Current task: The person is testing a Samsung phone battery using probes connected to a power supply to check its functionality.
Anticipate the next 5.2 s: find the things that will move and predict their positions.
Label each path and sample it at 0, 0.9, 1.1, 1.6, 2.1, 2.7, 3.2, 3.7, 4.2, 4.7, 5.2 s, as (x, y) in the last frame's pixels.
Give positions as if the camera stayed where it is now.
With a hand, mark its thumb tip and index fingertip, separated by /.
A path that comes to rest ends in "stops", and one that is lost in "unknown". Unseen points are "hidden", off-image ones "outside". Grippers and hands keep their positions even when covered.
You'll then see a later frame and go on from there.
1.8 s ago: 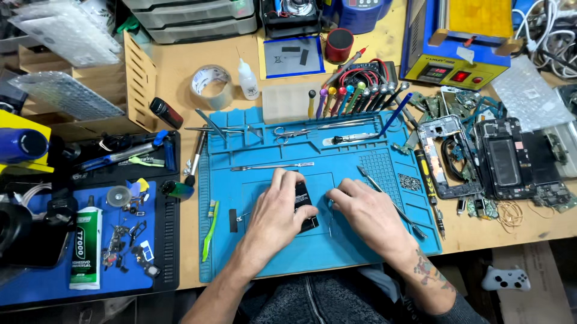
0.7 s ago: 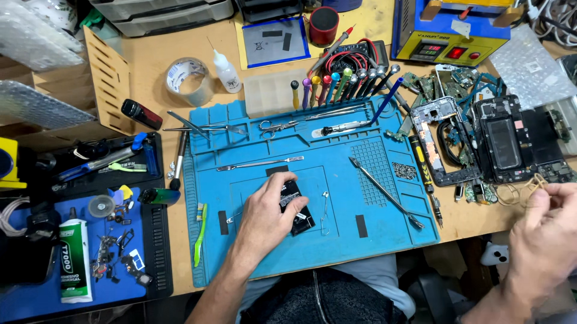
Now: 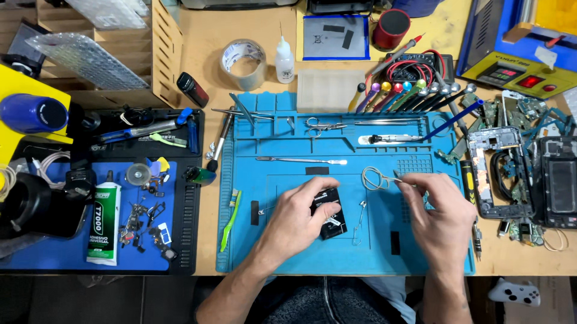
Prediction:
black Samsung phone battery: (328, 212) (316, 215) (327, 227) (337, 233) (340, 234) (339, 238) (339, 239) (335, 234) (338, 232) (325, 241) (352, 218)
tan rubber band: (389, 180) hidden hidden hidden hidden hidden hidden hidden hidden (346, 235) hidden
left hand: (337, 206)/(337, 185) (325, 208)/(325, 197) (337, 225)/(336, 214) (343, 233)/(338, 223) (346, 234)/(344, 223) (344, 238)/(345, 228) (345, 237)/(348, 226) (342, 232)/(339, 220) (346, 232)/(338, 219) (324, 254)/(330, 225) (276, 205)/(269, 207)
right hand: (401, 183)/(401, 182) (387, 221)/(394, 224) (380, 219)/(376, 224) (358, 230)/(349, 226) (362, 233)/(341, 214) (357, 237)/(336, 213) (352, 239)/(326, 208) (355, 239)/(354, 240) (347, 242)/(355, 245) (344, 249)/(352, 245) (366, 224)/(371, 231)

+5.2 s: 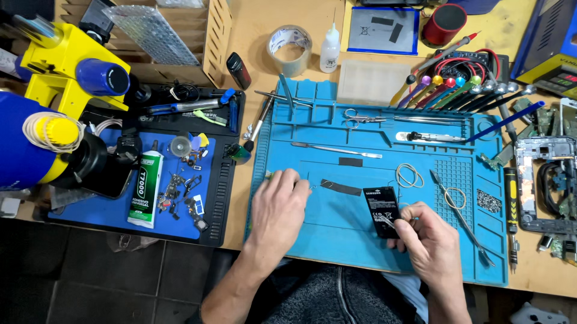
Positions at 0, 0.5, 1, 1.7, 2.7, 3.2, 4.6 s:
thin wire with small connector: (307, 189) (310, 187) (403, 202) (395, 207) (391, 208) (393, 216) hidden
left hand: (308, 190)/(302, 191) (306, 194)/(297, 198) (392, 217)/(387, 224) (389, 218)/(381, 229) (389, 222)/(382, 228) (387, 223)/(377, 230) (392, 222)/(381, 202)
right hand: (398, 219)/(403, 227) (402, 221)/(405, 227) (400, 221)/(404, 226) (398, 227)/(402, 228) (390, 229)/(394, 228) (390, 231)/(395, 230) (384, 230)/(396, 226)

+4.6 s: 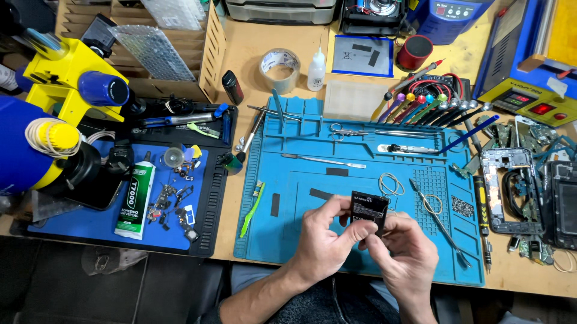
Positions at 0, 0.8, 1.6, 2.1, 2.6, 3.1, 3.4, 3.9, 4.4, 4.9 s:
black Samsung phone battery: (369, 214) (367, 216) (363, 223) (362, 223) (365, 219) (366, 220) (365, 220) (362, 220) (353, 219) (361, 220)
thin wire with small connector: hidden hidden hidden hidden hidden (368, 216) (366, 218) (360, 216) (355, 215) (362, 220)
left hand: (375, 225)/(364, 208) (382, 206)/(371, 197) (360, 203)/(367, 202) (362, 201)/(364, 197) (360, 203)/(355, 209) (369, 195)/(368, 199) (369, 197)/(365, 200) (364, 195)/(363, 197) (364, 229)/(374, 204) (355, 202)/(358, 204)

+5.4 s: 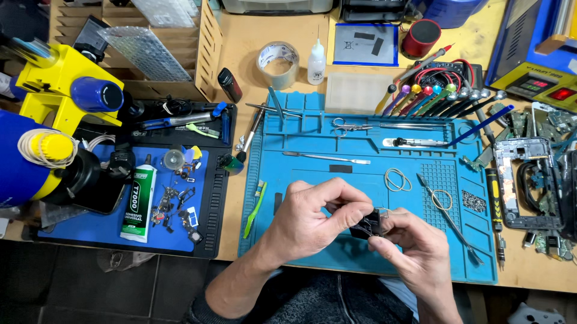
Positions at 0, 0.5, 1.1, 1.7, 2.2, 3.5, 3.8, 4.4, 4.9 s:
tan rubber band: hidden hidden hidden (377, 216) (382, 217) (412, 207) (411, 215) (412, 220) (397, 227)
left hand: (365, 206)/(366, 208) (366, 208)/(365, 210) (370, 235)/(379, 202) (350, 212)/(344, 224) (358, 215)/(343, 221) (354, 220)/(355, 222) (352, 217)/(353, 217) (353, 218)/(354, 216) (354, 227)/(350, 224)
right hand: (371, 241)/(380, 234) (372, 241)/(379, 234) (368, 241)/(376, 237) (369, 238)/(375, 231) (376, 236)/(379, 228) (420, 223)/(399, 221) (437, 226)/(420, 207) (405, 243)/(444, 173) (399, 281)/(455, 166)

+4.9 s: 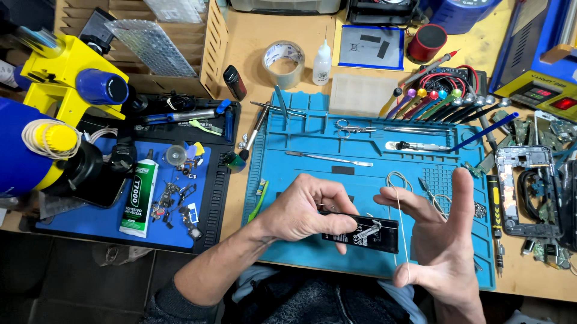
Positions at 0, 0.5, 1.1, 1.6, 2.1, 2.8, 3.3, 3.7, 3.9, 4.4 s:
black Samsung phone battery: (360, 231) (366, 222) (366, 213) (367, 226) (357, 207) (358, 249) (354, 247) (352, 245) (347, 218) (351, 216)
tan rubber band: (400, 229) (353, 227) (382, 232) (364, 253) (373, 222) (374, 256) (347, 240) (350, 227) (352, 220) (352, 216)
left hand: (356, 228)/(353, 224) (366, 218)/(361, 216) (355, 215)/(354, 206) (362, 228)/(362, 228) (342, 213)/(339, 205) (348, 238)/(346, 243) (336, 239)/(329, 252) (341, 217)/(335, 226) (341, 237)/(357, 185) (345, 217)/(343, 211)
right hand: (401, 283)/(461, 170) (356, 258)/(350, 243) (423, 270)/(390, 192) (350, 282)/(363, 238) (418, 251)/(381, 186) (386, 268)/(409, 191) (363, 237)/(355, 207) (345, 233)/(350, 222) (355, 226)/(358, 214) (355, 221)/(354, 214)

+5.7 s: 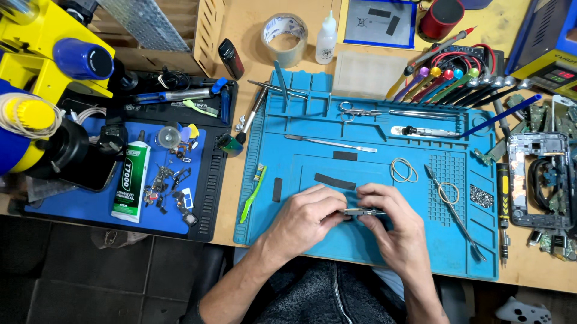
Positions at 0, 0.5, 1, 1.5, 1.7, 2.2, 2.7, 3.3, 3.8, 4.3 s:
black Samsung phone battery: (362, 212) (363, 214) (362, 214) (361, 216) (362, 216) (360, 212) (356, 209) (408, 183) outside outside
tan rubber band: (361, 212) (362, 213) (361, 212) (365, 216) (368, 216) (366, 211) (364, 222) (417, 200) outside outside
left hand: (350, 215)/(342, 212) (346, 211)/(345, 211) (348, 213)/(344, 211) (351, 213)/(348, 209) (353, 215)/(349, 208) (355, 212)/(348, 211) (358, 215)/(351, 210) (409, 189)/(399, 180) outside/(567, 132) outside
right hand: (359, 213)/(360, 205) (359, 212)/(359, 210) (357, 211)/(357, 211) (357, 220)/(355, 211) (356, 220)/(354, 210) (357, 219)/(356, 205) (375, 227)/(376, 204) (471, 175)/(449, 162) outside unknown

